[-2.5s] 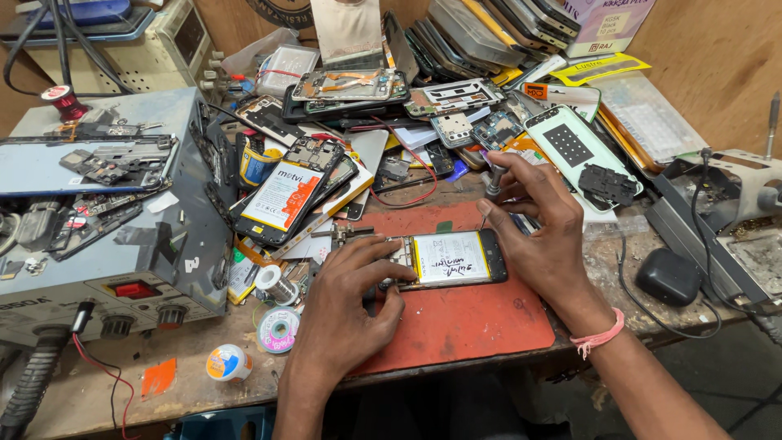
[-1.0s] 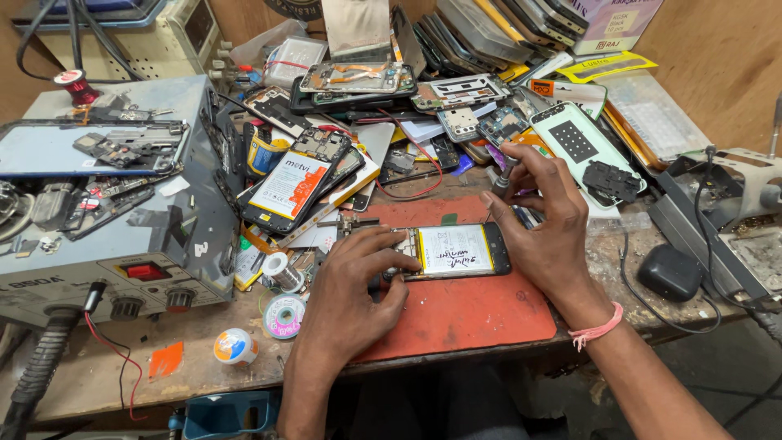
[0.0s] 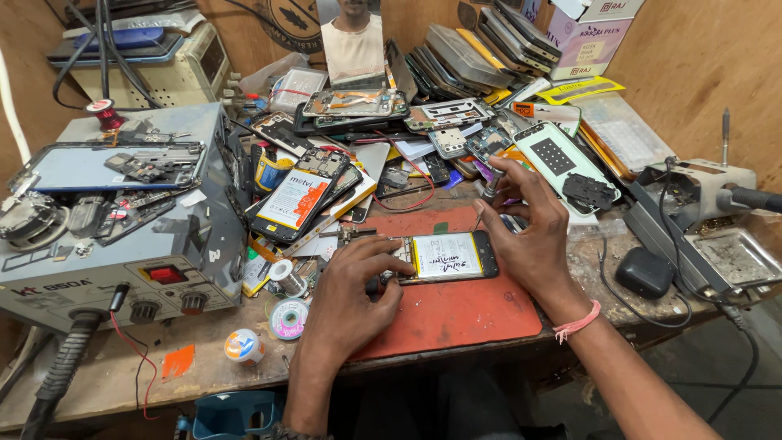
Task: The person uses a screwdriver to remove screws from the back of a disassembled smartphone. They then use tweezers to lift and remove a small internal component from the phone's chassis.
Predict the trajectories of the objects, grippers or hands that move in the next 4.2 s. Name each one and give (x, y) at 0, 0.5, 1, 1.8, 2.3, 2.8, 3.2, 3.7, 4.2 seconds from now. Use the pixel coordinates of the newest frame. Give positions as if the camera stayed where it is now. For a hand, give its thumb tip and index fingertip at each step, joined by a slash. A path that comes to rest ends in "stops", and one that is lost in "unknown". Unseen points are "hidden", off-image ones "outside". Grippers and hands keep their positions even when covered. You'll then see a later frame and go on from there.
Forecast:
small grey precision screwdriver: (489, 193) (489, 194) (491, 202) (489, 207) stops
right hand: (477, 207)/(491, 158) (481, 206)/(493, 158) (478, 212)/(498, 164) (477, 216)/(492, 171) (471, 218)/(488, 174) (469, 225)/(488, 175) (477, 221)/(490, 167) stops

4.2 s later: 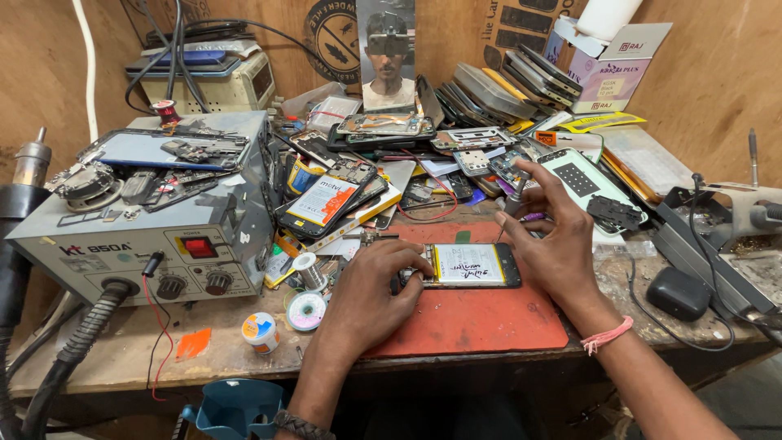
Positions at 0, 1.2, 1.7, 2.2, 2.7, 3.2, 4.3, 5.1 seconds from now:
left hand: (416, 278)/(423, 273) (419, 275)/(424, 272) (419, 276)/(423, 272) (419, 277)/(424, 273) (420, 275)/(423, 274) (437, 278)/(423, 231) (441, 292)/(409, 228) (440, 291)/(411, 235)
right hand: (498, 218)/(515, 158) (501, 217)/(514, 159) (499, 216)/(516, 170) (506, 214)/(516, 164) (509, 205)/(515, 157) (507, 212)/(519, 159) (507, 213)/(517, 158) (498, 220)/(510, 164)

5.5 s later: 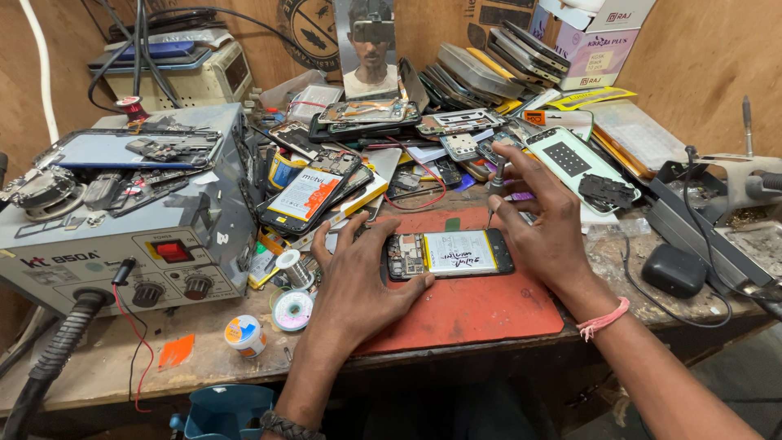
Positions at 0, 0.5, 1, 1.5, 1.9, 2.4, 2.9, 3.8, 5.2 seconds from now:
right hand: (492, 202)/(498, 142) (489, 202)/(504, 142) (488, 203)/(500, 142) (487, 205)/(500, 141) (501, 198)/(504, 140) (505, 199)/(509, 141) (502, 195)/(514, 139) (495, 196)/(511, 143) (498, 195)/(508, 145)

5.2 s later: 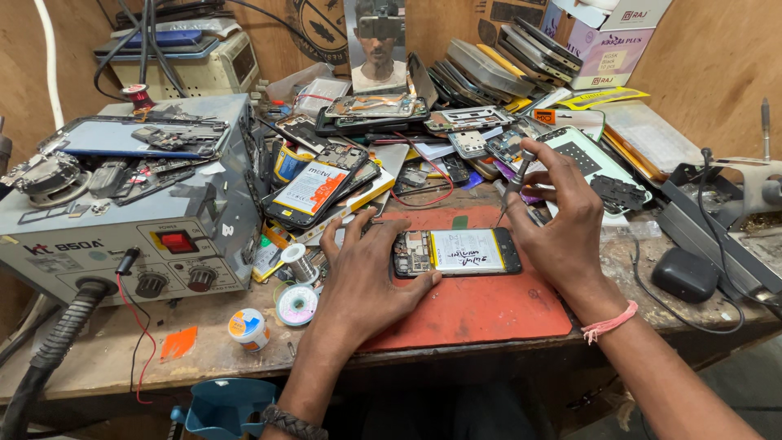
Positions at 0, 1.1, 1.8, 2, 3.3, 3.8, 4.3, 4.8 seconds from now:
small grey precision screwdriver: (516, 183) (522, 176) (472, 218) (472, 221) (537, 181) (543, 180) (514, 187) (509, 196)
left hand: (434, 278)/(401, 228) (434, 278)/(401, 226) (439, 278)/(432, 269) (435, 277)/(430, 272) (407, 243)/(406, 235) (377, 235)/(391, 217) (392, 245)/(395, 218) (392, 245)/(396, 221)
right hand: (511, 193)/(523, 143) (514, 183)/(542, 129) (483, 220)/(482, 184) (482, 222)/(482, 188) (540, 168)/(573, 129) (542, 169)/(574, 128) (516, 179)/(542, 164) (504, 197)/(521, 178)

